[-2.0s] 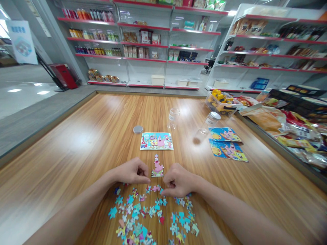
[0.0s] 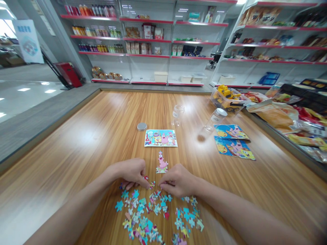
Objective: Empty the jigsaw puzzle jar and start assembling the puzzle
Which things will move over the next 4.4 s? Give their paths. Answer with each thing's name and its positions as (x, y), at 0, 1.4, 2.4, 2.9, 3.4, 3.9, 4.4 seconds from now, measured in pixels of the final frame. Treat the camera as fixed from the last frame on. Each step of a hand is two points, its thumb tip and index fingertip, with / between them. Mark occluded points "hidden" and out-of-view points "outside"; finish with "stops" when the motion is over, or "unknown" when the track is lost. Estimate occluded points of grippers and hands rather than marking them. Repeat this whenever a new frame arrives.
left hand: (149, 189)/(134, 187) (143, 200)/(131, 196) (141, 192)/(129, 192) (139, 208)/(128, 198) (141, 213)/(130, 197) (148, 214)/(136, 197) (152, 168)/(141, 174)
right hand: (162, 188)/(160, 191) (158, 215)/(148, 210) (165, 194)/(155, 192) (167, 167)/(167, 172) (164, 197)/(166, 194) (161, 204)/(164, 196) (162, 186)/(167, 185)

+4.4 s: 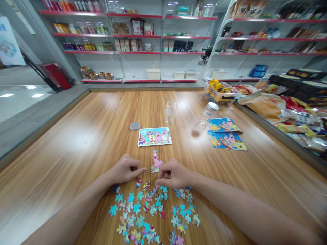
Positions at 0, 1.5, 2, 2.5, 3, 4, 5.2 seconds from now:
left hand: (145, 168)/(135, 175) (151, 171)/(157, 160) (151, 172)/(156, 161) (150, 183)/(148, 183) (151, 186)/(149, 186) (150, 186)/(150, 185) (150, 188)/(151, 181)
right hand: (156, 185)/(161, 183) (157, 168)/(155, 159) (158, 169)/(155, 160) (160, 186)/(156, 187) (159, 189)/(154, 191) (163, 184)/(159, 185) (159, 180)/(158, 182)

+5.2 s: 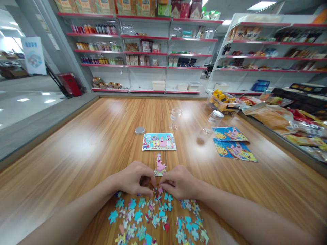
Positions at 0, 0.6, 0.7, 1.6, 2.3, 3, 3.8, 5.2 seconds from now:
pink puzzle piece: (160, 191) (160, 191) (160, 191) (160, 191) (160, 191) (160, 197) (161, 197) (163, 182)
left hand: (154, 196)/(154, 188) (153, 189)/(155, 189) (153, 185)/(155, 185) (154, 173)/(153, 174) (154, 174)/(157, 172) (154, 175)/(155, 174) (154, 175)/(153, 174) (155, 175)/(159, 171)
right hand: (163, 187)/(162, 189) (164, 192)/(160, 193) (163, 190)/(157, 190) (165, 189)/(160, 192) (166, 189)/(160, 191) (166, 193)/(164, 194) (166, 197)/(166, 196) (167, 186)/(170, 185)

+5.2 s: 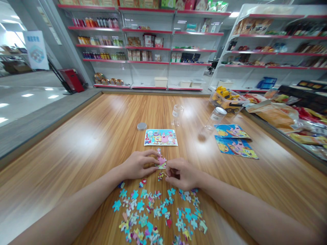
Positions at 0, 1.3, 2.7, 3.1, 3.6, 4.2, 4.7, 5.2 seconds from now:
pink puzzle piece: (166, 173) (166, 161) (167, 158) (164, 164) stops
right hand: (169, 179)/(171, 178) (168, 158)/(163, 153) (171, 156)/(171, 157) (169, 161)/(165, 167) (168, 160)/(164, 162) (169, 161)/(161, 155) (170, 160)/(162, 162) (171, 160)/(161, 162)

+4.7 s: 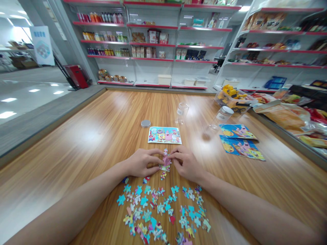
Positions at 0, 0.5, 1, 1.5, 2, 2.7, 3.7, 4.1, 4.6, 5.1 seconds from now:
pink puzzle piece: (168, 159) (168, 160) (167, 159) (167, 159) (167, 159) (169, 156) (171, 148) stops
left hand: (159, 168)/(166, 166) (160, 170)/(166, 166) (161, 170)/(166, 166) (161, 171)/(166, 166) (161, 171)/(167, 165) (161, 170)/(166, 164) (157, 170)/(148, 172) (157, 185)/(145, 181) (157, 194)/(143, 187) (157, 195)/(142, 186)
right hand: (174, 158)/(166, 159) (175, 158)/(165, 160) (177, 158)/(167, 160) (176, 158)/(167, 161) (178, 156)/(168, 157) (176, 156)/(169, 158) (181, 170)/(182, 170) (177, 189)/(183, 186) (173, 202)/(182, 191) (171, 213)/(182, 191)

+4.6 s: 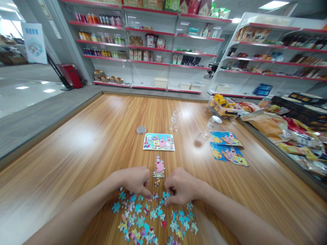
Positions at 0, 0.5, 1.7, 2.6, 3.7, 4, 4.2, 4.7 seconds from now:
left hand: (151, 200)/(138, 194) (151, 202)/(137, 193) (150, 169)/(147, 171) (146, 182)/(153, 150) (147, 190)/(158, 159) unknown
right hand: (166, 207)/(174, 197) (163, 218)/(174, 197) (162, 174)/(158, 170) (163, 186)/(158, 184) (165, 185)/(159, 188) (166, 189)/(158, 192) (166, 193)/(158, 195) (167, 192)/(158, 194)

